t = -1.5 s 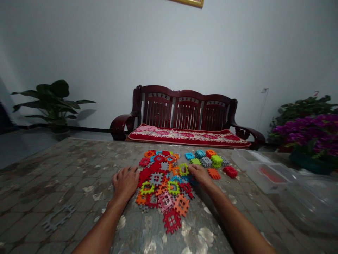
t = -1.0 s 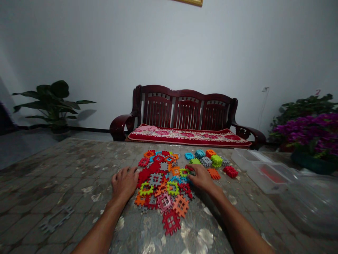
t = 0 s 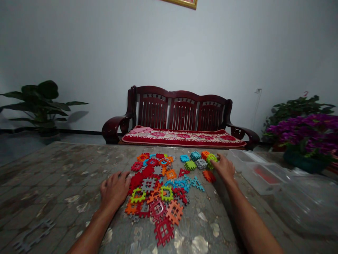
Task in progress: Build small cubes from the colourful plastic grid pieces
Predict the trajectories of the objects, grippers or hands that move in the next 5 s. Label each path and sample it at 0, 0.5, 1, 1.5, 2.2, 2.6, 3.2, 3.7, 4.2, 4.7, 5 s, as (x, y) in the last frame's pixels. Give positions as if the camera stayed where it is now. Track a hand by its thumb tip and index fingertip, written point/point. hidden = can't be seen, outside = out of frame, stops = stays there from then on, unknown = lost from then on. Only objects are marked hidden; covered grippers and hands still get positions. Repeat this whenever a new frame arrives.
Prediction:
small orange square piece: (171, 174) (171, 174) (171, 174) (170, 174) (179, 177) (178, 177) (204, 150) (206, 153) stops
right hand: (211, 159)/(217, 154) (213, 160)/(219, 156) (188, 175)/(184, 174) (172, 177)/(174, 174) (190, 179)/(184, 173) (182, 181)/(181, 173) (205, 154)/(208, 148) (209, 154)/(213, 150) (203, 157)/(203, 152) (191, 184)/(189, 178) (198, 186)/(192, 175)

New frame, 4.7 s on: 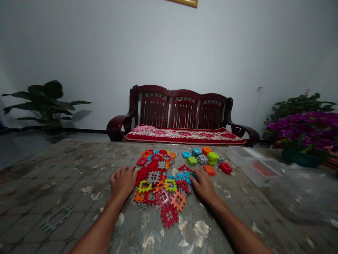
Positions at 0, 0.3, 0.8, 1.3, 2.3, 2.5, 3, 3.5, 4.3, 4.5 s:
pile of colourful grid pieces: (159, 180) (159, 180) (159, 180) (164, 180) (158, 179) (156, 178) (155, 172) (158, 175) (162, 175) (161, 175)
left hand: (133, 171)/(134, 168) (134, 171)/(134, 168) (134, 171)/(134, 168) (161, 186)/(164, 173) (170, 217)/(172, 190) (162, 210)/(172, 185) (160, 175)/(171, 160) (147, 169)/(151, 157) (159, 178)/(154, 168) (153, 238)/(158, 191)
right hand: (193, 177)/(190, 172) (199, 179)/(193, 170) (192, 178)/(187, 173) (188, 183)/(185, 179) unknown

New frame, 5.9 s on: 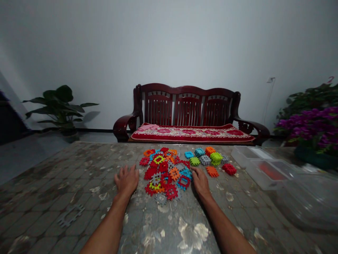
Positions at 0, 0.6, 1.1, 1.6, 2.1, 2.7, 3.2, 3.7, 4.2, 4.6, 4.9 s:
small red square piece: (184, 181) (184, 181) (184, 181) (184, 181) (184, 181) (191, 172) (190, 176) (191, 174) (191, 173) (191, 170) (196, 162)
right hand: (193, 172)/(189, 168) (193, 171)/(189, 169) (194, 172)/(191, 168) (190, 175)/(188, 173) (184, 185)/(184, 186) (196, 168)/(195, 176) (194, 172)/(192, 171) (190, 179)/(191, 169) (190, 176)/(193, 166) (190, 174)/(193, 165) (195, 167)/(199, 159)

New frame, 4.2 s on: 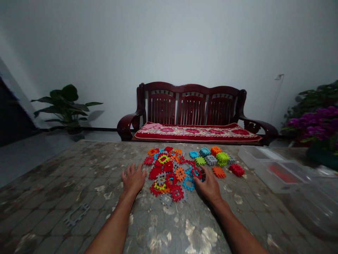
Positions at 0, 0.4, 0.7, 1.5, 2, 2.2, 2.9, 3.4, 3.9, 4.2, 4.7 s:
small red square piece: (197, 174) (197, 171) (202, 162) (237, 165) (236, 167) stops
small red square piece: (176, 193) (176, 193) (176, 193) (176, 193) (176, 193) (176, 193) (176, 193) (177, 193) (178, 188) (188, 180) (199, 176)
right hand: (195, 177)/(199, 166) (196, 175)/(199, 165) (201, 167)/(205, 159) (235, 167)/(244, 161) (233, 171)/(243, 163) (234, 170)/(243, 163) (227, 170)/(226, 163) (176, 201)/(175, 186) (178, 195)/(174, 190) (187, 181)/(183, 179) (203, 177)/(202, 167)

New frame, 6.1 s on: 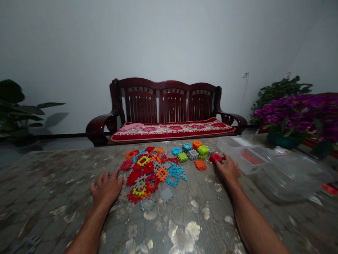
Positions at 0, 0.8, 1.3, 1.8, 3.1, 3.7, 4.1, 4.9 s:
small red square piece: (152, 186) (154, 184) (154, 181) (178, 169) (216, 157) stops
right hand: (216, 160)/(222, 154) (158, 191)/(150, 175) (156, 188)/(149, 170) (178, 173)/(178, 160) (217, 159)/(223, 153) (214, 162)/(223, 155) (216, 157)/(218, 149) (146, 183)/(142, 181)

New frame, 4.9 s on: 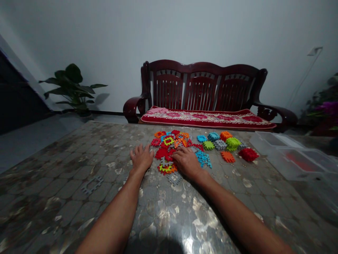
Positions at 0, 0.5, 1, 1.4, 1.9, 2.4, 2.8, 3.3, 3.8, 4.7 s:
small red square piece: (172, 157) (194, 149) (205, 160) (204, 159) (241, 147) (249, 150) (249, 151) (248, 152) stops
right hand: (173, 160)/(169, 158) (199, 155)/(193, 151) (212, 167)/(208, 153) (207, 165)/(207, 153) (238, 151)/(244, 145) (250, 153)/(260, 149) (246, 155)/(261, 150) (245, 157)/(259, 152) (246, 158)/(258, 154) (176, 172)/(178, 169)

